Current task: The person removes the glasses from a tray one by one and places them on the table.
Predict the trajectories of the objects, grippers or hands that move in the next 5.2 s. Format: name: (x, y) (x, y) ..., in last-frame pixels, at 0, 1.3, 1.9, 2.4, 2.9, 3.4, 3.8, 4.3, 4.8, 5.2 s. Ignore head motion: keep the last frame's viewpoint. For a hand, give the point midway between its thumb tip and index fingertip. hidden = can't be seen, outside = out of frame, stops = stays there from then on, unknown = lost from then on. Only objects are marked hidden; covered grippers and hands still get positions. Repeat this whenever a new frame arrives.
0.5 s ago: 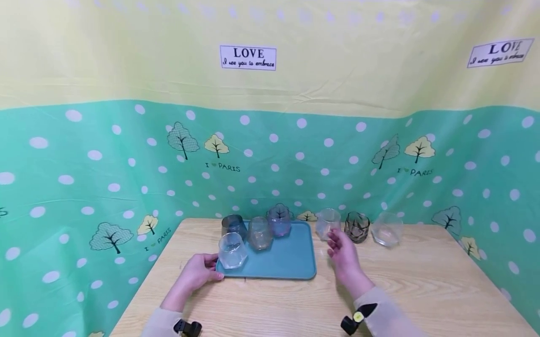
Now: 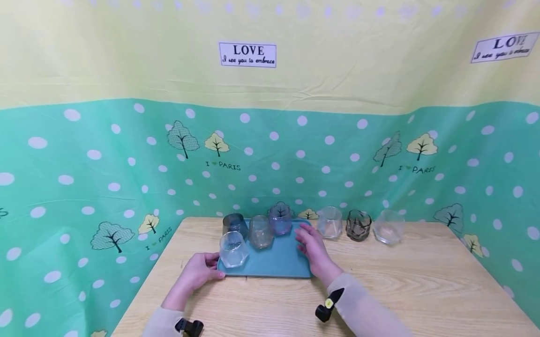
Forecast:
pink-purple faceted glass: (281, 221) (282, 222) (281, 219) (281, 219) (281, 219) (282, 221) (289, 229) (312, 234) (361, 247) (408, 245)
right hand: (296, 228) (285, 217) (279, 214) (278, 214) (279, 215) (281, 218) (289, 223) (314, 229) (366, 240) (415, 242)

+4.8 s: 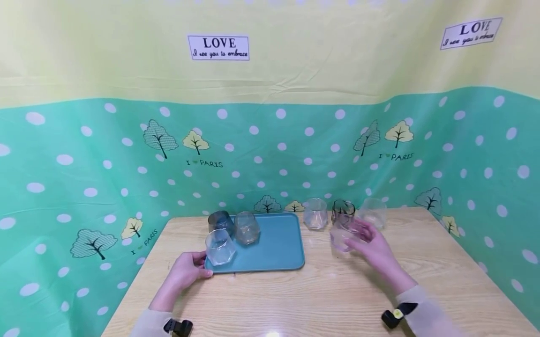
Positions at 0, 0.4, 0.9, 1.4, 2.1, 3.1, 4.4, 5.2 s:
pink-purple faceted glass: (344, 237) (388, 232) (406, 219) stops
right hand: (349, 230) (395, 229) (414, 213) (412, 212) (413, 213) (424, 207) (326, 220) (274, 230)

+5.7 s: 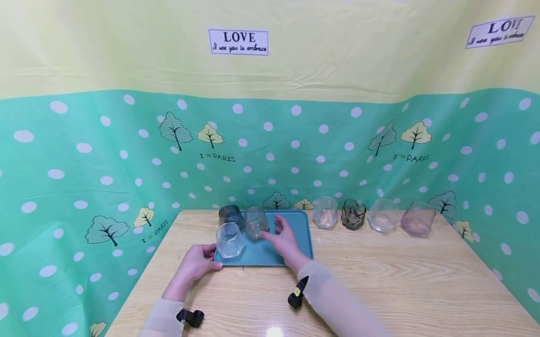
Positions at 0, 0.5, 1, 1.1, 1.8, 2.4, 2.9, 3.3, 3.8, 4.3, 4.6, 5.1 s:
amber faceted glass: (256, 224) (256, 223) (256, 223) (256, 223) (256, 223) (256, 223) (260, 223) (269, 223) (294, 225) (315, 231) (325, 233) (338, 234)
right hand: (265, 225) (257, 222) (253, 223) (253, 224) (253, 224) (254, 224) (256, 224) (265, 224) (292, 225) (313, 232) (322, 235) (338, 235)

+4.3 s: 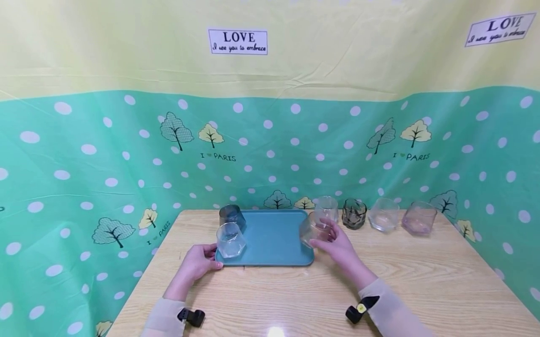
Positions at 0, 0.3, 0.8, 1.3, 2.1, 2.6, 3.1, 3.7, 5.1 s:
amber faceted glass: (316, 230) (325, 232) (339, 233) (335, 235) stops
right hand: (313, 231) (323, 234) (338, 234) (336, 235) (334, 236) (333, 236) (333, 237) (335, 222) (231, 241)

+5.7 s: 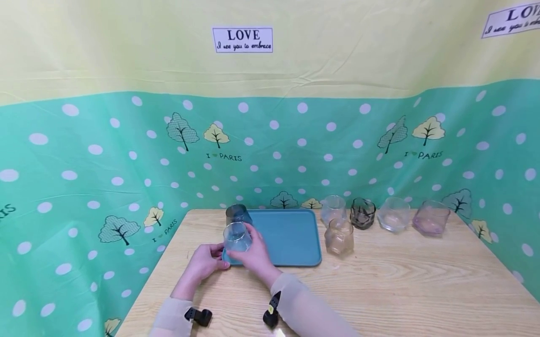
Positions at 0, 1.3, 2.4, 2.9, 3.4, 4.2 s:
clear faceted glass: (237, 240) (238, 240) (276, 232) (293, 234) (323, 230) (377, 229)
right hand: (231, 239) (231, 240) (272, 232) (289, 234) (321, 229) (379, 225)

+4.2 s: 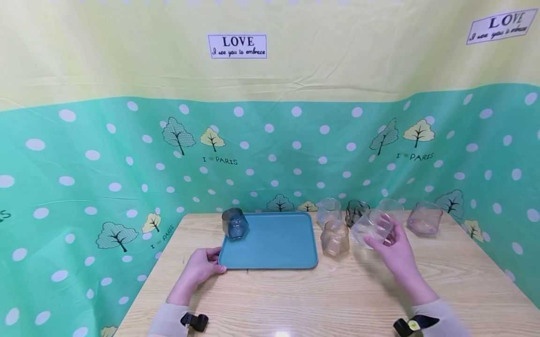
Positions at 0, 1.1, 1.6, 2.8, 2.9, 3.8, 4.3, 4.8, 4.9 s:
right hand: (374, 226) (371, 238) (371, 236) (375, 218) (366, 217) (246, 233) (236, 222) stops

